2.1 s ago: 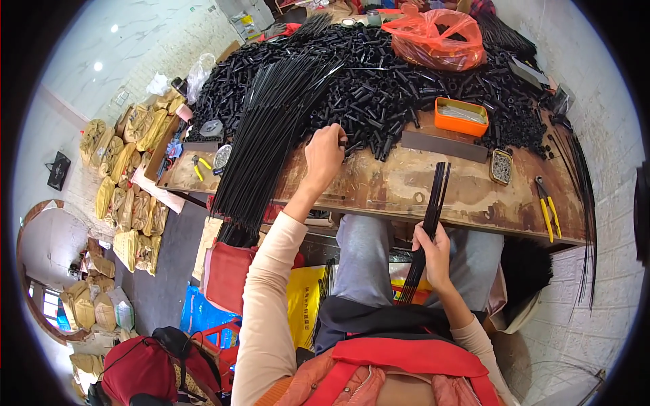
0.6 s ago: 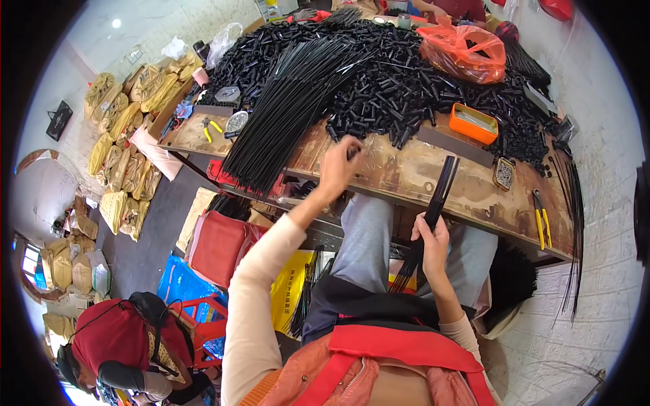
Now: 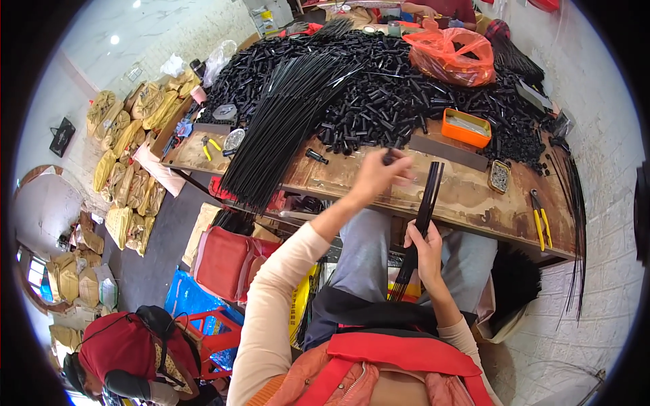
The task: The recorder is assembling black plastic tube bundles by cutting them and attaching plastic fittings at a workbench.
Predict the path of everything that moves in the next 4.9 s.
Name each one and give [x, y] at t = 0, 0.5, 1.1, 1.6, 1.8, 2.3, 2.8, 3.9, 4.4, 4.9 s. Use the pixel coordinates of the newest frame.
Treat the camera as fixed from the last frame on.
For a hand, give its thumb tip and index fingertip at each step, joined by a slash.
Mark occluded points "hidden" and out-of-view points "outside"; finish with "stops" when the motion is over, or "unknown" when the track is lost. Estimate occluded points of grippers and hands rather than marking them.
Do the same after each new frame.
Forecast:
bundle of thin black rods: [420, 228] [412, 266] [398, 312] [399, 311] [398, 310] [398, 313] stops
black plastic sleeve fitting: [389, 157] [443, 285] [357, 216] [356, 224] [356, 230] [359, 231] [361, 233] [361, 242] [366, 245] [370, 247]
small black plastic tip fitting: hidden hidden [373, 203] [377, 216] [379, 222] [380, 225] [383, 228] [387, 229] [390, 230] [394, 234]
left hand: [402, 157]/[402, 156] [460, 284]/[466, 280] [373, 206]/[380, 200] [375, 219]/[382, 215] [374, 226]/[382, 224] [376, 229]/[380, 227] [379, 232]/[381, 232] [383, 241]/[387, 229] [382, 242]/[394, 237] [388, 241]/[403, 240]
right hand: [416, 226]/[410, 227] [413, 256]/[410, 254] [393, 268]/[391, 267] [393, 268]/[392, 268] [394, 268]/[392, 267] [392, 269]/[391, 267] [392, 269]/[391, 267] [395, 261]/[394, 259] [399, 260]/[394, 259] [401, 262]/[394, 255]

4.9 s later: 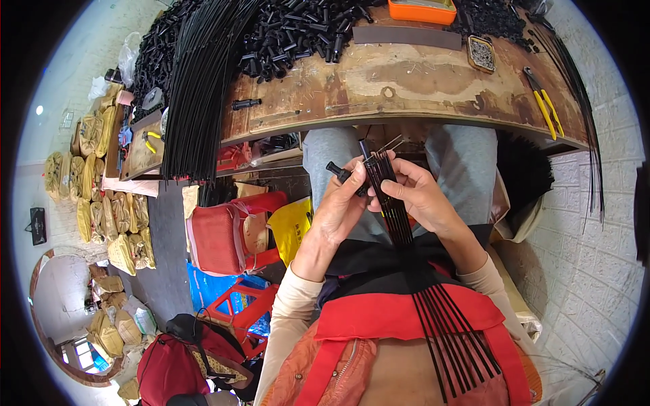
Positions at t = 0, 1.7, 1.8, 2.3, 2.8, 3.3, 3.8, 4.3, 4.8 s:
black plastic sleeve fitting: [340, 174] [354, 123] [355, 121] [361, 129] [356, 133] stops
left hand: [360, 161]/[380, 153] [357, 133]/[353, 123] [358, 131]/[355, 120] [360, 138]/[366, 125] [358, 167]/[343, 149] [358, 167]/[349, 160] [363, 164]/[344, 155] [357, 169]/[333, 142] [355, 168]/[343, 124]

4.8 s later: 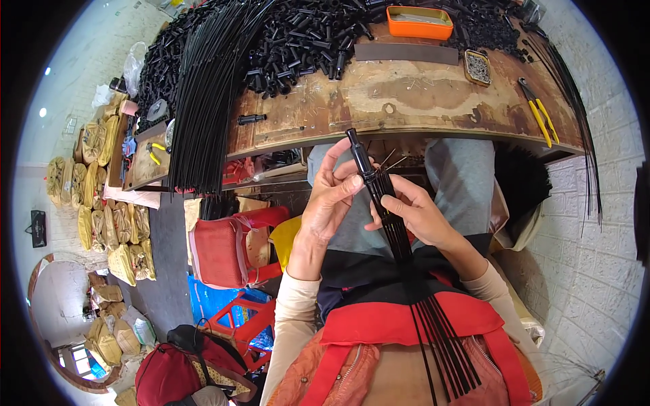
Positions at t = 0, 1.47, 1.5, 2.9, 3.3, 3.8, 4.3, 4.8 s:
bundle of thin black rods: [402, 256] [349, 185] [349, 185] [349, 175] [352, 181] stops
black plastic sleeve fitting: [360, 153] [318, 136] [316, 135] [342, 111] [342, 114] [341, 124] [343, 123] [333, 132]
left hand: [359, 184]/[348, 140] [335, 171]/[335, 148] [333, 169]/[333, 147] [360, 153]/[356, 143] [364, 153]/[362, 141] [367, 155]/[365, 150] [367, 155]/[371, 148] [365, 160]/[366, 153]
right hand: [384, 200]/[371, 192] [357, 175]/[351, 175] [357, 175]/[350, 175] [366, 167]/[369, 158] [365, 167]/[370, 158] [367, 167]/[375, 158] [369, 168]/[368, 165] [367, 169]/[367, 166]

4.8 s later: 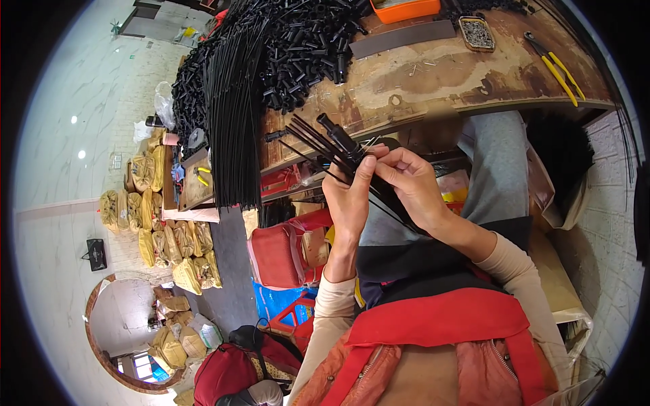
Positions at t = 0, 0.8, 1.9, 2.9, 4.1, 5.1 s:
bundle of thin black rods: [369, 181] [384, 171] [399, 184] [403, 185] [399, 186] [396, 183]
black plastic sleeve fitting: [339, 136] [366, 138] [397, 155] [409, 152] [404, 158] [401, 148]
yellow-handled end-cutting pliers: [552, 65] [552, 65] [457, 174] [467, 170] [473, 208] [460, 194]
left hand: [373, 157]/[375, 149] [395, 157]/[398, 155] [425, 187]/[430, 161] [433, 189]/[434, 155] [424, 193]/[440, 166] [416, 184]/[429, 177]
right hand: [380, 164]/[380, 162] [504, 114]/[505, 98] [471, 178]/[446, 150] [480, 187]/[469, 157] [489, 234]/[480, 219] [459, 209]/[472, 210]

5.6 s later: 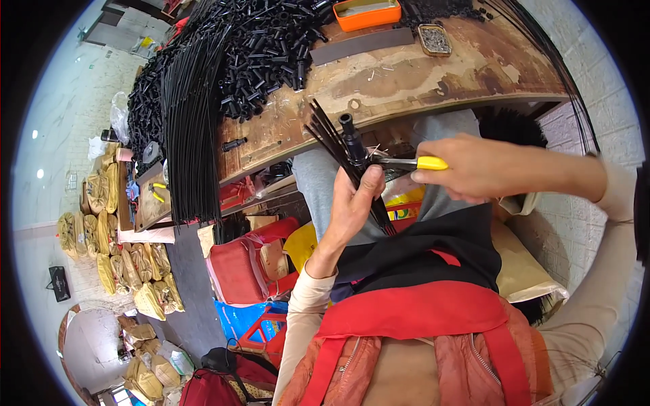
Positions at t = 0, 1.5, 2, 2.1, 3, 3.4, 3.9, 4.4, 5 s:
bundle of thin black rods: [359, 178] [382, 163] [373, 155] [379, 158] [341, 176] [350, 183] [348, 187] [339, 180] [356, 178]
black plastic sleeve fitting: [353, 139] hidden hidden hidden [346, 146] [351, 158] [349, 158] [329, 153] [357, 153]
yellow-handled end-cutting pliers: [416, 163] [438, 156] [440, 134] [442, 136] [407, 176] [410, 192] [409, 195] [415, 164] [423, 40]
left hand: [380, 169]/[381, 162] [406, 169]/[394, 152] [403, 145]/[399, 134] [400, 142]/[397, 134] [330, 154]/[372, 150] [322, 163]/[378, 173] [318, 166]/[371, 175] [312, 158]/[358, 161] [344, 160]/[380, 169]
right hand: [424, 184]/[440, 182] [453, 171]/[435, 141] [449, 153]/[440, 121] [456, 153]/[443, 127] [427, 201]/[419, 172] [410, 210]/[415, 219] [411, 196]/[413, 222] [416, 168]/[425, 161] [437, 43]/[435, 37]

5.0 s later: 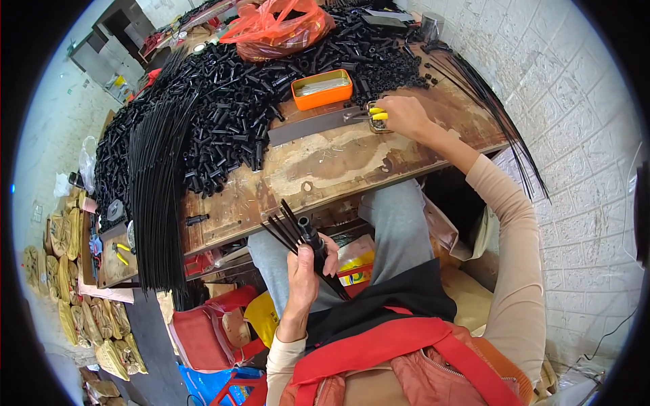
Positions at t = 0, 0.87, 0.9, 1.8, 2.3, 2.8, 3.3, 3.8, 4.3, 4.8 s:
bundle of thin black rods: [312, 259] [292, 275] [292, 276] [301, 267] [300, 265] [298, 264] [302, 271] [306, 268] [302, 263] [266, 285]
black plastic sleeve fitting: [312, 236] [283, 246] [284, 247] [298, 240] [295, 238] [298, 238] [305, 247] [309, 241] [309, 238] [252, 262]
yellow-handled end-cutting pliers: [371, 115] [347, 218] [347, 222] [349, 248] [343, 242] [337, 219] [366, 268] [367, 267] [366, 252] [294, 194]
left hand: [301, 245]/[333, 248] [279, 267]/[304, 238] [279, 267]/[305, 237] [288, 259]/[320, 233] [290, 255]/[318, 230] [283, 255]/[314, 224] [288, 262]/[331, 259] [293, 260]/[327, 248] [287, 253]/[333, 249] [243, 273]/[262, 246]
right hand: [384, 116]/[382, 111] [322, 253]/[323, 247] [323, 254]/[323, 248] [327, 253]/[327, 244] [327, 254]/[319, 236] [324, 248]/[324, 237] [366, 275]/[360, 264] [364, 273]/[381, 274] [373, 266]/[368, 253] [302, 209]/[299, 188]

